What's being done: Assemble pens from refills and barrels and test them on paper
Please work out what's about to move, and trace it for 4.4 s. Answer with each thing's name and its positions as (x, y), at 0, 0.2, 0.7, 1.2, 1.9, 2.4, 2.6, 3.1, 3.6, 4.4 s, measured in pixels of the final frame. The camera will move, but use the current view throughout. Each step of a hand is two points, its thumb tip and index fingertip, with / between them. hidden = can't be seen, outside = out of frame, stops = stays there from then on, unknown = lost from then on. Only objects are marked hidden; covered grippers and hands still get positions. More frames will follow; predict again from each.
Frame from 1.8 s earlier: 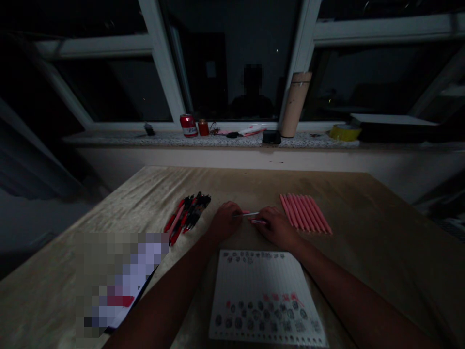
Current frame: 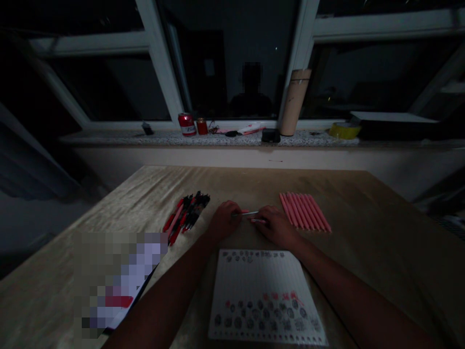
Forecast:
left hand: (241, 215)/(241, 216) (241, 215)/(241, 216) (241, 215)/(241, 216) (240, 214)/(241, 216) (241, 224)/(248, 216) (244, 223)/(246, 215) (250, 221)/(252, 216) (249, 223)/(250, 216) (250, 225)/(251, 217) (251, 226)/(250, 223)

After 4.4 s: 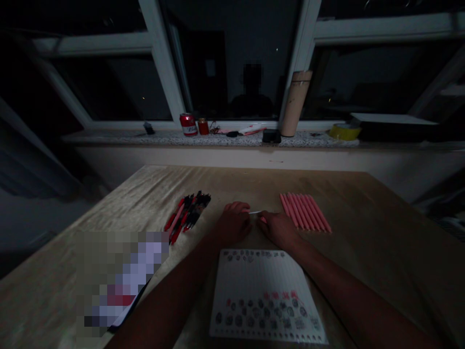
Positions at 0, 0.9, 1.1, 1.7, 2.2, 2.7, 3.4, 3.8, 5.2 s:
left hand: (251, 226)/(250, 222) (253, 218)/(251, 216) (252, 216)/(251, 216) (260, 225)/(258, 221) (254, 223)/(255, 219) (255, 222)/(255, 219) (254, 224)/(254, 221) (254, 222)/(252, 222) (252, 225)/(250, 220)
right hand: (261, 220)/(260, 220) (257, 221)/(256, 219) (257, 221)/(257, 219) (260, 225)/(252, 217) (257, 223)/(251, 218) (257, 222)/(251, 219) (258, 224)/(252, 220) (256, 227)/(258, 230) (259, 224)/(257, 223)

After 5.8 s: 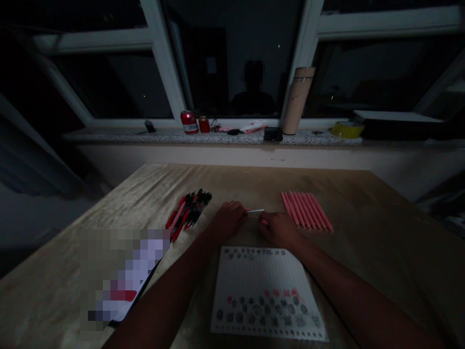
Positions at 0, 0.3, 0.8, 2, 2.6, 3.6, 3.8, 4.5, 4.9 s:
short pink pen cap: (264, 222) (264, 221) (265, 221) hidden (262, 220) (265, 210) (270, 207) stops
left hand: (249, 218)/(249, 214) (249, 218)/(250, 215) (249, 215)/(248, 214) (253, 221)/(254, 216) (254, 219)/(253, 218) (246, 213)/(245, 213) (244, 215)/(244, 214) (242, 215)/(242, 214) (238, 213)/(235, 215)

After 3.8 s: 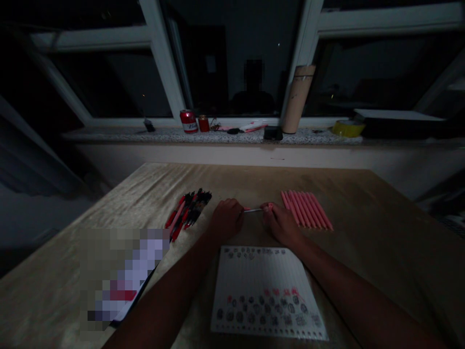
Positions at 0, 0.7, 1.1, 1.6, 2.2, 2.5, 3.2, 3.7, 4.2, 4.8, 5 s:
white pen refill: (252, 210) (252, 211) (251, 211) (254, 204) (258, 203) (257, 208) stops
right hand: (266, 208)/(261, 215) (265, 208)/(265, 215) (265, 208)/(266, 216) (264, 209)/(265, 213) (273, 204)/(270, 198) (265, 212)/(260, 206) (259, 214)/(256, 211) stops

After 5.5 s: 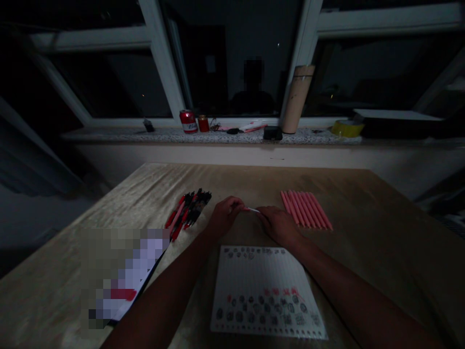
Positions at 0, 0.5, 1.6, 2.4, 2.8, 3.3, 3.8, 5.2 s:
left hand: (244, 206)/(243, 208) (243, 205)/(243, 208) (246, 209)/(245, 210) (248, 213)/(248, 210) (243, 211)/(243, 205) (237, 203)/(237, 202) (234, 202)/(236, 201) (240, 206)/(241, 205)

